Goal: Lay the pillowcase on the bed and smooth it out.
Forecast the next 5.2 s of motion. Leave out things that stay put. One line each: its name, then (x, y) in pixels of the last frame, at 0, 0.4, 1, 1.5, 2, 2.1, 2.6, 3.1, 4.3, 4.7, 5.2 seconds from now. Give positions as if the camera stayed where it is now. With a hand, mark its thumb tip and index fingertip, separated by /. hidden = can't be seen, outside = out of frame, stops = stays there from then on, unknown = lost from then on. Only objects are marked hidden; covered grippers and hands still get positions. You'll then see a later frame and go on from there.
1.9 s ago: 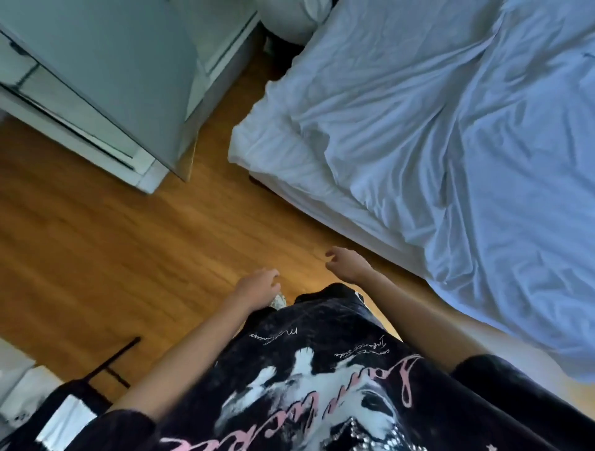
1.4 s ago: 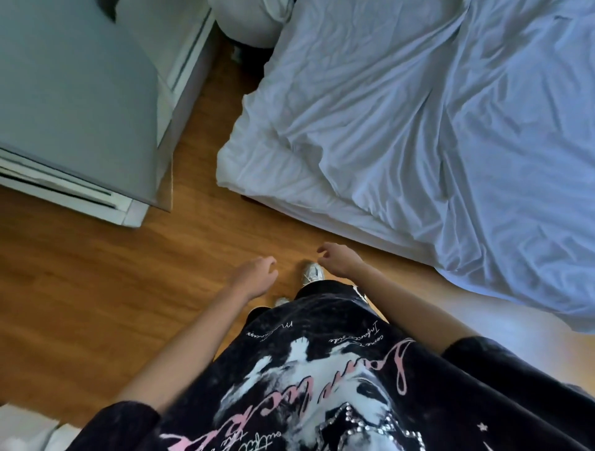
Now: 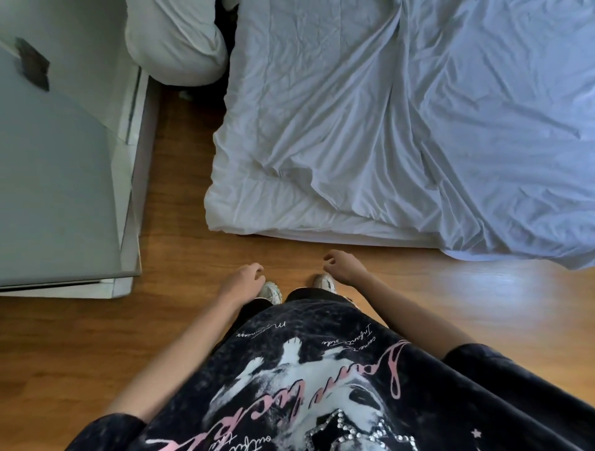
white bed sheet: (446, 130) (446, 130) (446, 130) (350, 170) (335, 152) (337, 153) (340, 155) (340, 155) (415, 176) (405, 173) (386, 174)
left hand: (263, 272)/(262, 265) (246, 234)/(248, 226) (250, 175)/(264, 167) (244, 166)/(252, 166) (223, 205)/(224, 201) (239, 192)/(240, 189) (226, 196)/(242, 186) (259, 175)/(263, 173) (358, 225)/(366, 221) (370, 240)/(363, 241) (360, 194)/(353, 177)
right hand: (326, 265)/(324, 259) (298, 238)/(297, 234) (287, 181)/(289, 157) (293, 187)/(292, 178) (250, 208)/(256, 206) (256, 190)/(263, 183) (270, 211)/(279, 201) (294, 188)/(299, 183) (428, 240)/(424, 233) (407, 223)/(406, 218) (425, 182)/(440, 175)

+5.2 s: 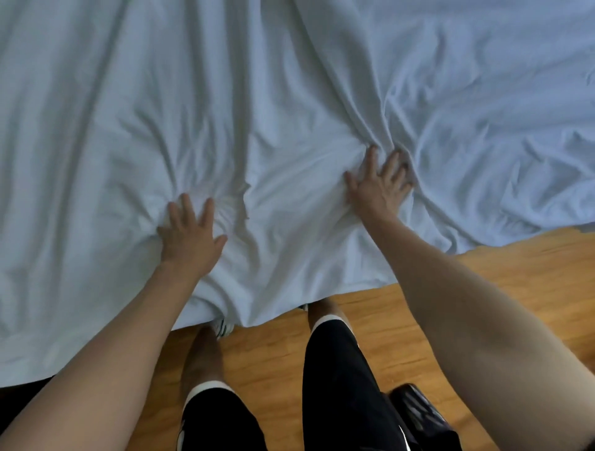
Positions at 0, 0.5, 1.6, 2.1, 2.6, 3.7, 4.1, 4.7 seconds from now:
white bed sheet: (297, 139) (354, 84) (354, 84) (354, 84) (354, 84) (354, 84) (354, 84) outside
left hand: (225, 232)/(207, 198) (97, 340)/(110, 309) outside outside outside outside outside outside
right hand: (348, 174)/(376, 149) (201, 306)/(225, 273) outside outside outside outside outside outside

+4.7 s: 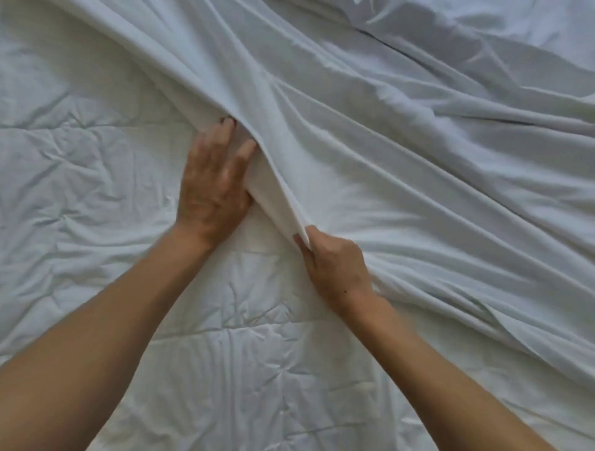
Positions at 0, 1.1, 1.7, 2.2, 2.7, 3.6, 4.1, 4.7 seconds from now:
white bed sheet: (409, 139) (337, 263) (230, 233) (158, 196) (83, 227) (136, 231) (243, 211) (253, 242)
left hand: (247, 169)/(246, 132) outside (48, 381)/(49, 340) outside/(3, 266) outside (128, 443)/(169, 363) (123, 392)/(132, 350) outside
right hand: (300, 234)/(309, 244) outside (46, 297)/(64, 256) (81, 240)/(90, 244) outside (54, 393)/(72, 258) (259, 240)/(257, 235) (255, 299)/(257, 271)

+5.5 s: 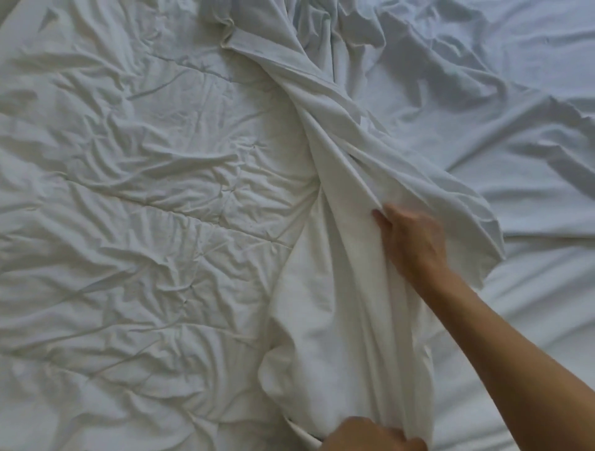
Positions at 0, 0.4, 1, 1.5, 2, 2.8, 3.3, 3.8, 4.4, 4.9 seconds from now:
white bed sheet: (428, 186) (433, 189) (427, 170) (418, 130) (400, 114) (353, 153) (321, 208) (291, 213) (166, 237) (108, 305)
right hand: (377, 206)/(388, 218) (538, 206)/(526, 228) (331, 193)/(341, 162) (365, 110)/(369, 72) (341, 101)/(349, 96) (281, 265)/(288, 256) (260, 336)/(263, 273) (261, 295)/(267, 313) (171, 353)/(181, 295) outside

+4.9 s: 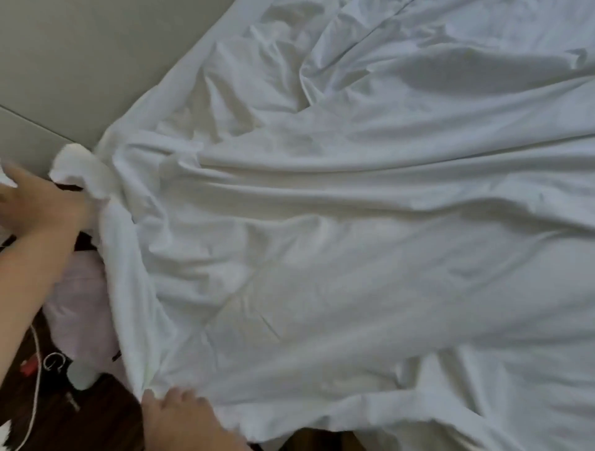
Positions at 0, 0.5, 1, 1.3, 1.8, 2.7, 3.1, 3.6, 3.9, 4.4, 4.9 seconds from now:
white bed sheet: (353, 223) (434, 239) outside outside outside outside outside outside outside outside outside
right hand: (151, 425)/(158, 404) (475, 386)/(476, 371) outside outside outside outside outside unknown

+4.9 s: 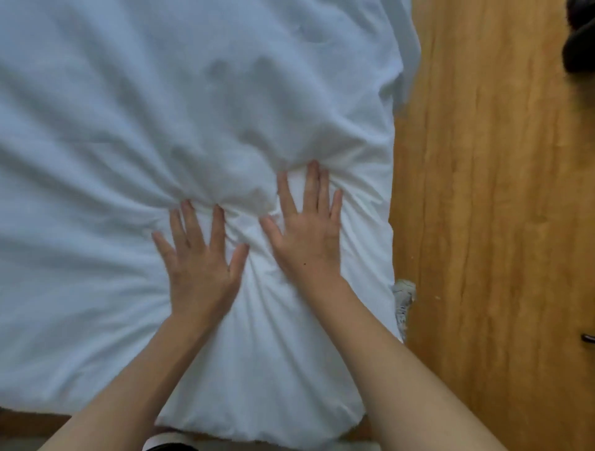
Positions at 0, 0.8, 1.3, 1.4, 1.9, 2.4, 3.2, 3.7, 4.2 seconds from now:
white bed sheet: (205, 186) (279, 253) (279, 253) (279, 253) (279, 253) (274, 266) (281, 260) (282, 256) (306, 256)
left hand: (241, 244)/(215, 209) (296, 282)/(248, 271) (329, 293)/(273, 293) (354, 295)/(305, 300) (380, 298)/(396, 292) (380, 349)/(380, 336) (400, 314)/(394, 343) (410, 363)/(415, 353) (406, 359)/(417, 354)
right hand: (266, 215)/(287, 173) (292, 239)/(271, 210) (309, 261)/(289, 241) (324, 266)/(310, 251) (374, 265)/(375, 258) (389, 301)/(394, 301) (404, 302)/(398, 304) (397, 257)/(396, 266) (426, 263)/(428, 265)

